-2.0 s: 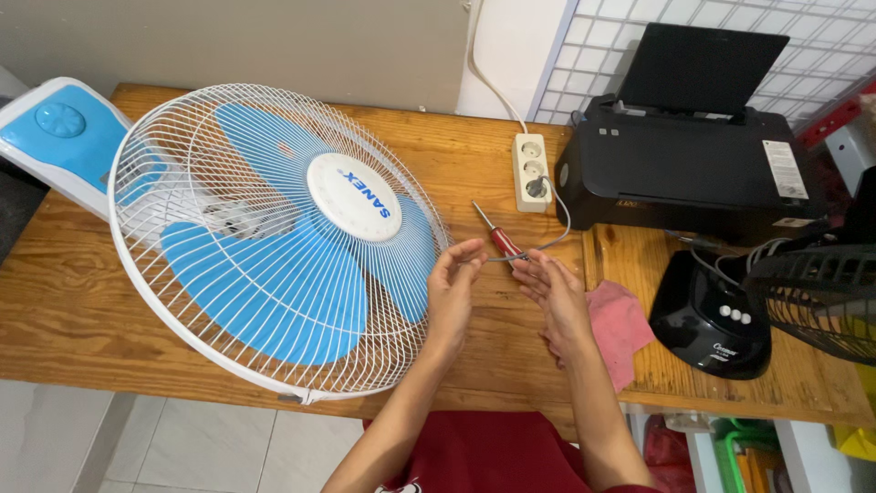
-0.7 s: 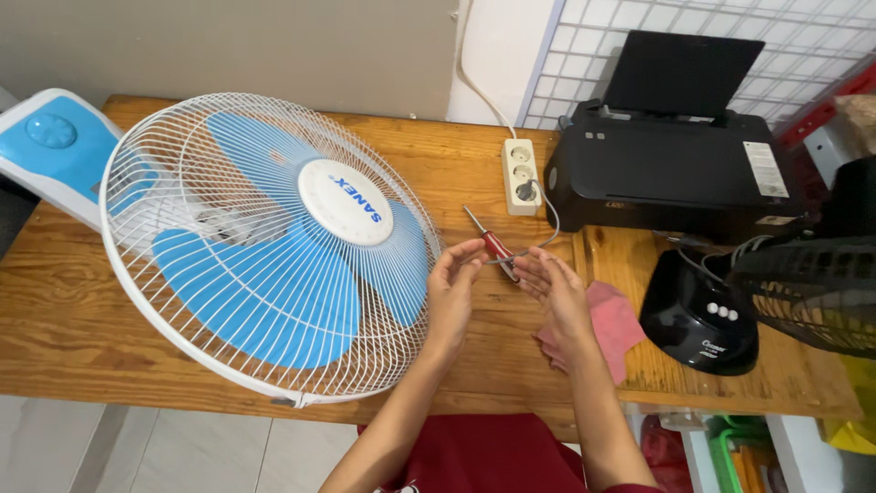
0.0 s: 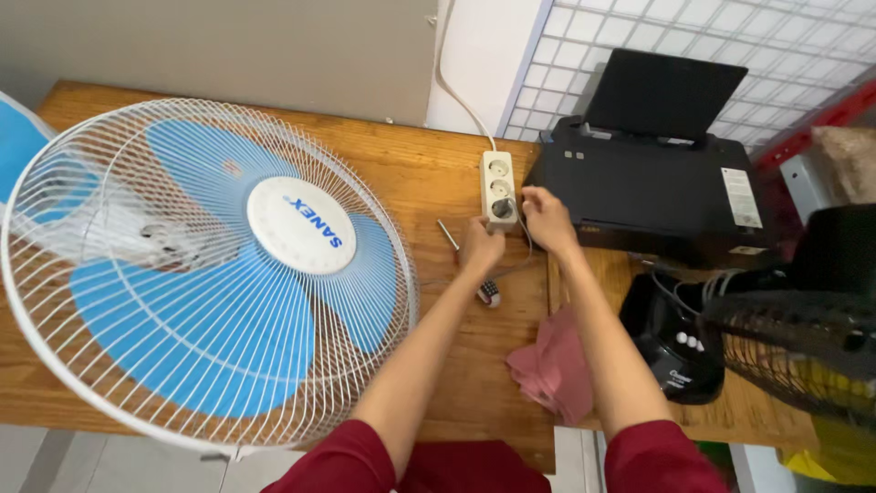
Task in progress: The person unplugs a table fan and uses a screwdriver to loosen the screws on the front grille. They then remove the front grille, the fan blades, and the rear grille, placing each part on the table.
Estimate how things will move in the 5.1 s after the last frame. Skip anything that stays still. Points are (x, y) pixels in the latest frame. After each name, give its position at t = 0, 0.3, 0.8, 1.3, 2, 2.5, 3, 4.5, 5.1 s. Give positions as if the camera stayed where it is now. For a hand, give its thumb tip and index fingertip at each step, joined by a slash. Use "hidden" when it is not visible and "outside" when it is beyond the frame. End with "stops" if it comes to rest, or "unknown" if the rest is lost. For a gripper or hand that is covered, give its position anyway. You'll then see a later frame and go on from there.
white and blue table fan: (205, 267) (205, 267) (205, 267) (205, 267) (205, 267) (205, 267) (205, 267) (263, 248) (267, 217)
flag-patterned screwdriver: (472, 271) (472, 271) (472, 271) (472, 271) (472, 271) (472, 271) (472, 271) (466, 265) (431, 317)
gray power cord with plug: (530, 249) (502, 206) (523, 249) (520, 243) (520, 234) (530, 252) (497, 356) (424, 331) (424, 331)
left hand: (500, 226)/(486, 220) (485, 217)/(479, 211) (482, 215)/(478, 215) (481, 215)/(477, 220) (481, 215)/(478, 221) (485, 213)/(479, 213) (514, 259)/(512, 252) (215, 376)/(129, 389) (231, 314)/(84, 317)
right hand: (527, 202)/(526, 190) (517, 198)/(509, 194) (509, 210)/(504, 203) (499, 206)/(493, 204) (498, 200)/(493, 193) (523, 212)/(519, 204) (515, 321)/(514, 312) (452, 284)/(460, 294) (408, 316)/(407, 327)

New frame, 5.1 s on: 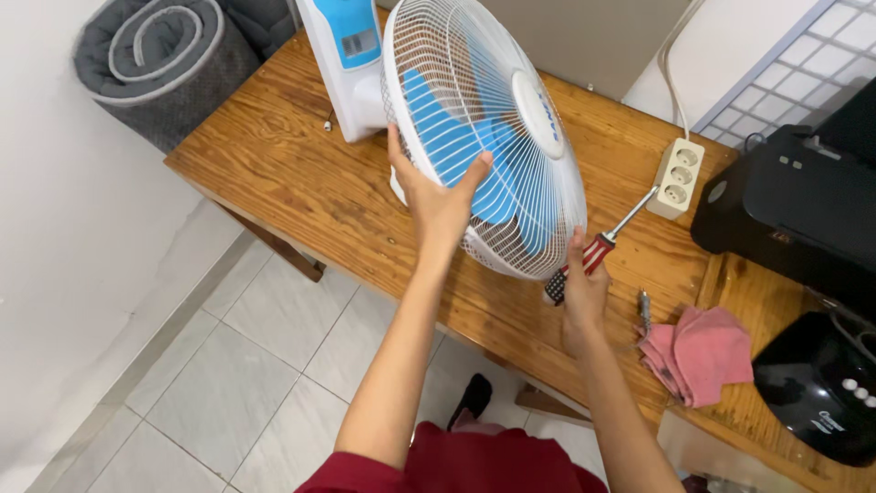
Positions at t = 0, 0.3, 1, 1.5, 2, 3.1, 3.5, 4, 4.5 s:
white and blue table fan: (463, 134) (465, 129) (477, 92) (478, 71) (482, 58) stops
flag-patterned screwdriver: (597, 251) (606, 242) (645, 181) (655, 131) (645, 99) (540, 14) (539, 15) (543, 28) (536, 31)
left hand: (489, 157)/(388, 124) (488, 125)/(396, 97) (506, 27)/outside (553, 6)/outside (522, 8)/outside outside outside (516, 0)/outside (515, 3)/outside
right hand: (578, 241)/(566, 255) (584, 227)/(576, 251) (622, 173)/(597, 172) (638, 126)/(621, 131) (616, 105)/(620, 124) (539, 51)/(563, 21) (537, 49)/(560, 22) (546, 59)/(557, 44) (551, 50)/(544, 54)

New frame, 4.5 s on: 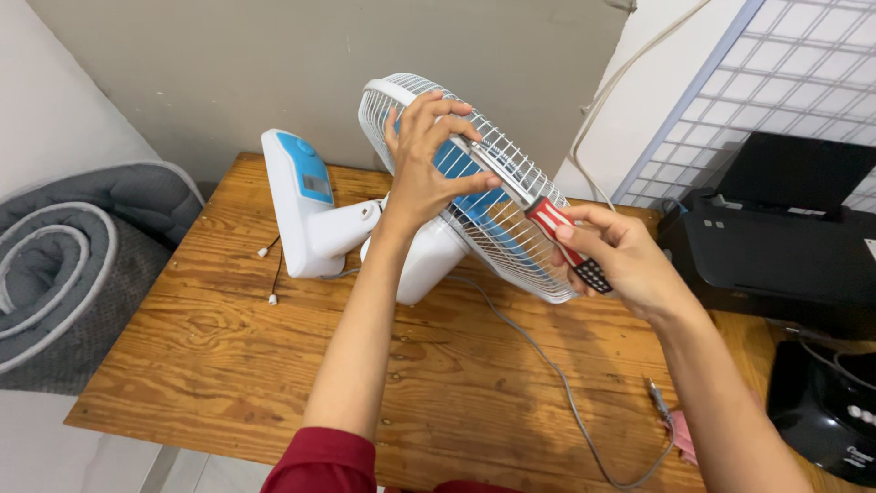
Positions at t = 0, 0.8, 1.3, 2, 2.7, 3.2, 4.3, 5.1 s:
white and blue table fan: (435, 204) (439, 202) (440, 202) (439, 202) (433, 198) (417, 193) stops
flag-patterned screwdriver: (547, 219) (554, 222) (547, 222) (554, 220) (565, 206) (564, 205) (570, 207) (571, 213)
left hand: (502, 185)/(475, 147) (505, 175)/(478, 143) (504, 174)/(477, 139) (499, 172)/(486, 142) (496, 167)/(479, 129) (492, 192)/(468, 121) (488, 158)/(467, 121) (491, 162)/(471, 125)
right hand: (563, 229)/(547, 225) (573, 233)/(556, 228) (549, 242)/(548, 231) (549, 241)/(574, 214) (665, 222)/(606, 253) (626, 246)/(637, 235) (634, 256)/(636, 236) (646, 248)/(624, 239)

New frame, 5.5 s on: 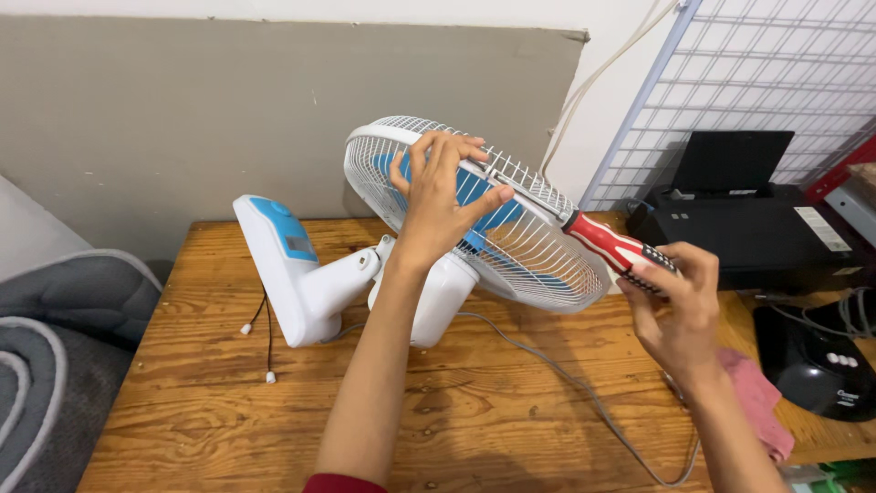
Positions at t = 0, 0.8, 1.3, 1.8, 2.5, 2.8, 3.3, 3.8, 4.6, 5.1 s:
right hand: (622, 278)/(646, 257) (607, 268)/(643, 243) (657, 225)/(629, 228) (606, 292)/(631, 267) (671, 241)/(634, 240) (647, 250)/(641, 248) (644, 259)/(647, 225) (667, 238)/(639, 260) (660, 253)/(659, 231) (596, 290)/(625, 249)

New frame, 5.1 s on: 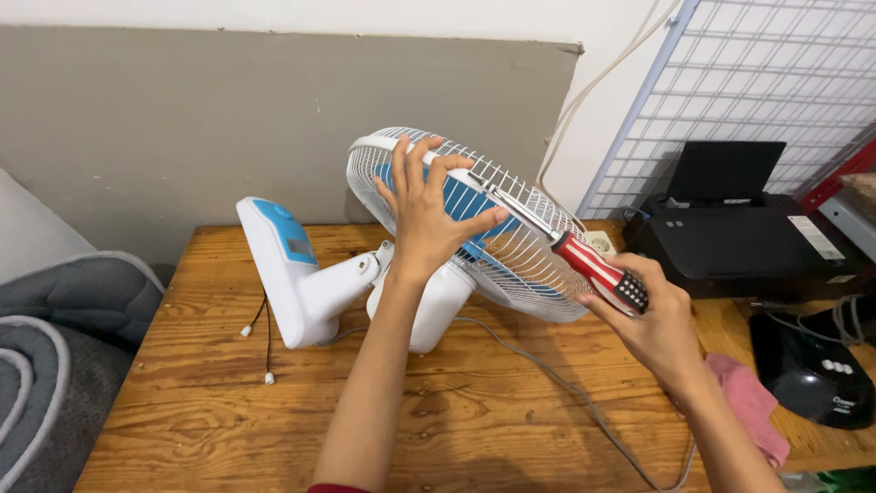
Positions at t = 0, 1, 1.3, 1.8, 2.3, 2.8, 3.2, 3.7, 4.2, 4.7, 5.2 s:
right hand: (585, 297)/(613, 256) (621, 300)/(649, 282) (602, 302)/(636, 250) (622, 273)/(609, 260) (598, 284)/(605, 248) (639, 275)/(639, 251) (593, 302)/(619, 262) (618, 278)/(600, 259) (583, 294)/(614, 253) (641, 288)/(627, 263) (665, 268)/(640, 266)

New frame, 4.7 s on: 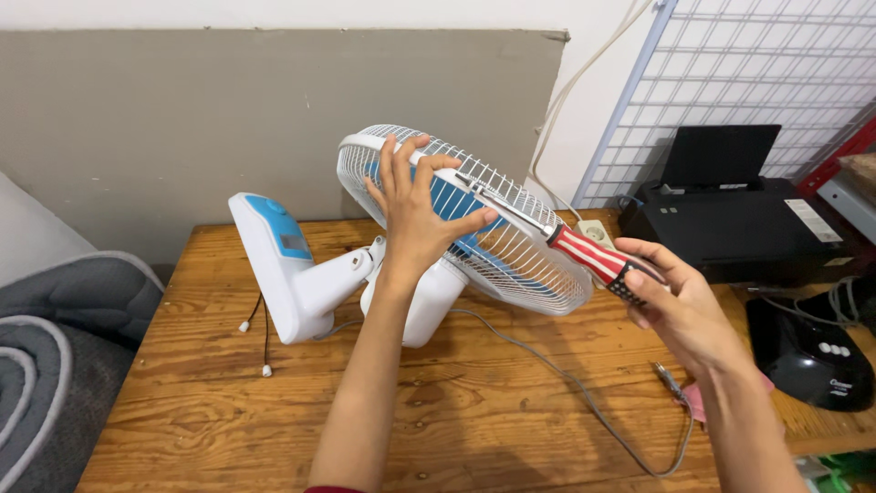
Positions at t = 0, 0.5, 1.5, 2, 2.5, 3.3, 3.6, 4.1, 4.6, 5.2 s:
right hand: (629, 273)/(616, 249) (653, 252)/(629, 251) (608, 287)/(636, 234) (583, 290)/(619, 251) (597, 298)/(592, 279) (607, 297)/(594, 258) (596, 285)/(592, 285) (578, 300)/(592, 275) (612, 269)/(594, 278) (590, 268)/(602, 246)

